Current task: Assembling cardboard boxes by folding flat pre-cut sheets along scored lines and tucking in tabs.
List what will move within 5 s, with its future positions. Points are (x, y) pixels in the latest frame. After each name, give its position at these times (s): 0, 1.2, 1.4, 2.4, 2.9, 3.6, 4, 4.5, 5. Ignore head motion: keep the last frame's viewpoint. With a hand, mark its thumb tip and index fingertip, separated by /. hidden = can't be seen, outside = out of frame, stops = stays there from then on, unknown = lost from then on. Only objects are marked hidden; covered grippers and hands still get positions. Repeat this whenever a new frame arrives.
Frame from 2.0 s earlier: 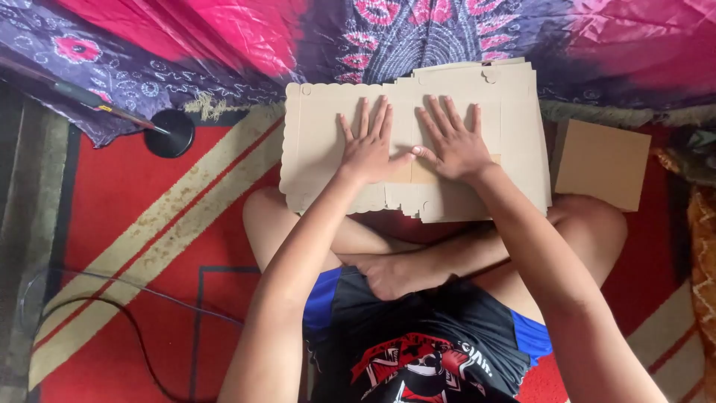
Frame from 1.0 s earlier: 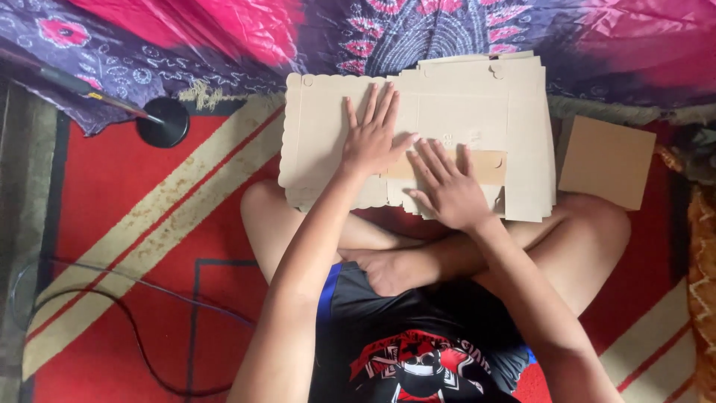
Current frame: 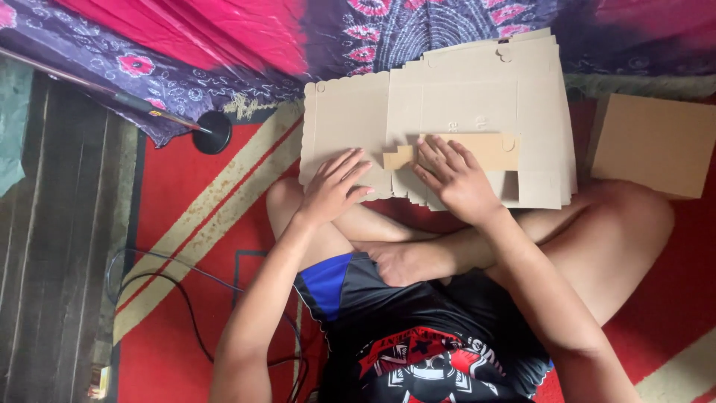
flat die-cut cardboard box sheet with scalloped edges: (428, 131) (502, 125) (502, 125) (449, 124) (448, 118) (446, 116) (446, 112) stops
left hand: (371, 191)/(372, 165) (435, 185)/(441, 173) (436, 191)/(439, 174) (376, 194)/(369, 183) (368, 184)/(354, 171) (363, 185)/(362, 173) (382, 193)/(380, 171) (389, 195)/(383, 168) (378, 190)/(377, 172)
right hand: (427, 175)/(415, 166) (507, 174)/(486, 144) (480, 174)/(464, 155) (424, 189)/(423, 190) (428, 186)/(421, 187) (410, 192)/(395, 177) (407, 190)/(394, 170) (407, 189)/(397, 167) (411, 190)/(400, 172)

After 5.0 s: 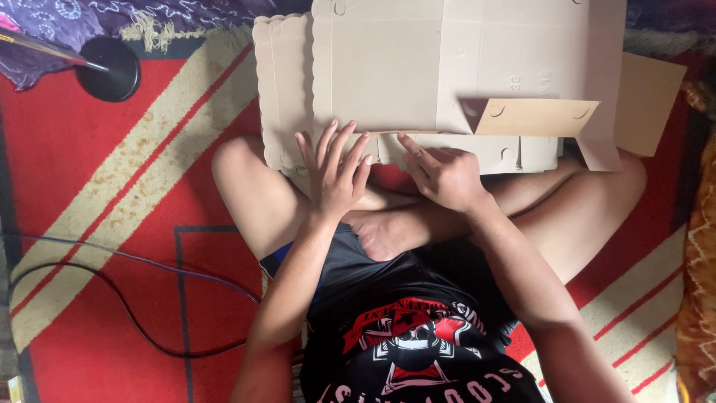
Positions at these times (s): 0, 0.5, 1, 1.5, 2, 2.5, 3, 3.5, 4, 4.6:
flat die-cut cardboard box sheet with scalloped edges: (467, 60) (465, 63) (464, 62) (471, 65) (467, 65) (468, 62) (478, 67) (484, 71) (476, 71) (472, 81)
left hand: (370, 158)/(370, 136) (364, 153)/(366, 134) (344, 143)/(349, 136) (350, 143)/(346, 136) (344, 144)/(336, 135) (349, 145)/(346, 131) (392, 169)/(387, 142) (373, 165)/(389, 141) (372, 159)/(383, 141) (373, 156)/(383, 143)
right hand: (411, 158)/(400, 137) (411, 161)/(401, 143) (436, 144)/(427, 140) (448, 135)/(441, 133) (439, 142)/(425, 134) (428, 144)/(412, 126) (419, 153)/(409, 133) (400, 162)/(393, 144) (408, 158)/(405, 145) (421, 153)/(418, 140)

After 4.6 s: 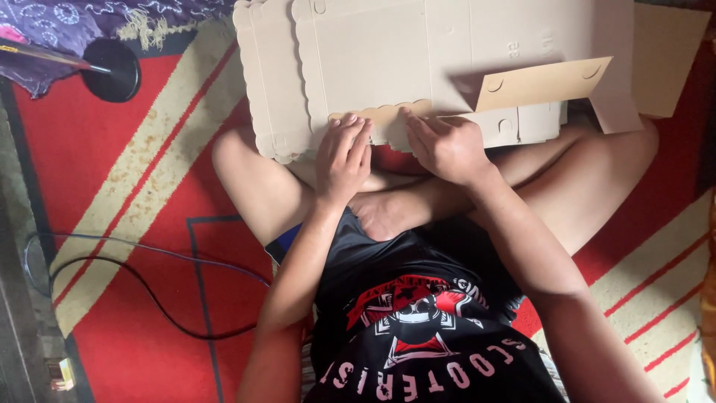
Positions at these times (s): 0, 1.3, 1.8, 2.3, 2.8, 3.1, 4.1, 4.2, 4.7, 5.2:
flat die-cut cardboard box sheet with scalloped edges: (461, 47) (466, 41) (476, 33) (478, 35) (468, 33) (466, 33) (459, 29) (456, 30) (470, 32) (465, 31)
left hand: (364, 135)/(373, 121) (359, 148)/(372, 126) (371, 143)/(387, 119) (375, 146)/(388, 119) (373, 145)/(381, 119) (373, 147)/(380, 120) (366, 138)/(379, 112) (369, 138)/(378, 111) (387, 162)/(381, 119) (393, 168)/(380, 117)
right hand: (412, 128)/(408, 115) (389, 147)/(387, 125) (398, 150)/(398, 120) (399, 149)/(397, 116) (395, 151)/(394, 117) (395, 150)/(392, 115) (392, 146)/(388, 105) (392, 146)/(389, 110) (389, 148)/(382, 110) (402, 146)/(407, 117)

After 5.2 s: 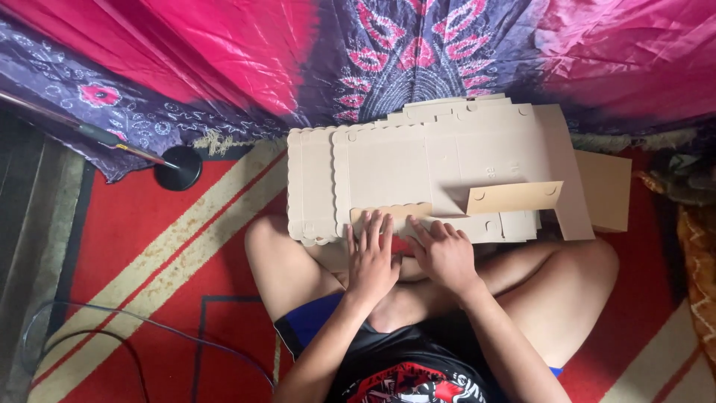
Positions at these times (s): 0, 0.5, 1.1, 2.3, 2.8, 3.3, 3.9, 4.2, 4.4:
left hand: (400, 258)/(391, 217) (402, 266)/(391, 218) (405, 265)/(391, 220) (400, 258)/(393, 218) (396, 241)/(392, 217) stops

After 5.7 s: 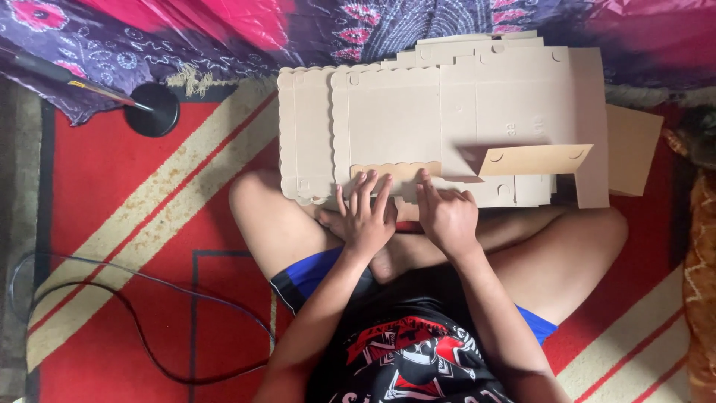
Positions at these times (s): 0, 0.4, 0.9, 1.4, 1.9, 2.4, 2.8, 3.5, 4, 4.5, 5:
left hand: (390, 200)/(393, 176) (395, 201)/(393, 176) (391, 204)/(383, 182) (390, 200)/(384, 176) (392, 200)/(386, 177) (379, 195)/(377, 174) (382, 192)/(378, 172) (375, 192)/(367, 172) (367, 191)/(358, 173) (384, 191)/(375, 174) (374, 186)/(368, 171)
right hand: (423, 189)/(421, 171) (422, 190)/(419, 172) (422, 192)/(423, 173) (424, 192)/(421, 169) (419, 194)/(413, 173) (413, 192)/(410, 173) (406, 188)/(402, 171) (425, 195)/(420, 171) (423, 195)/(420, 173) (422, 192)/(420, 173) (430, 189)/(429, 172)

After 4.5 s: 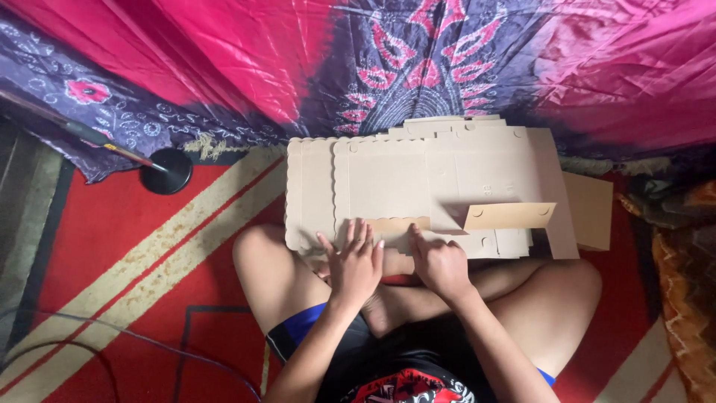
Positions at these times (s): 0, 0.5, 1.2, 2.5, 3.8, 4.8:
left hand: (381, 242)/(372, 227) (371, 238)/(366, 225) (398, 247)/(398, 227) (393, 242)/(391, 221) (392, 241)/(385, 224) (398, 243)/(397, 223)
right hand: (414, 244)/(412, 228) (421, 242)/(420, 227) (403, 236)/(396, 224) (399, 253)/(396, 220) (403, 256)/(401, 225) (397, 251)/(395, 218)

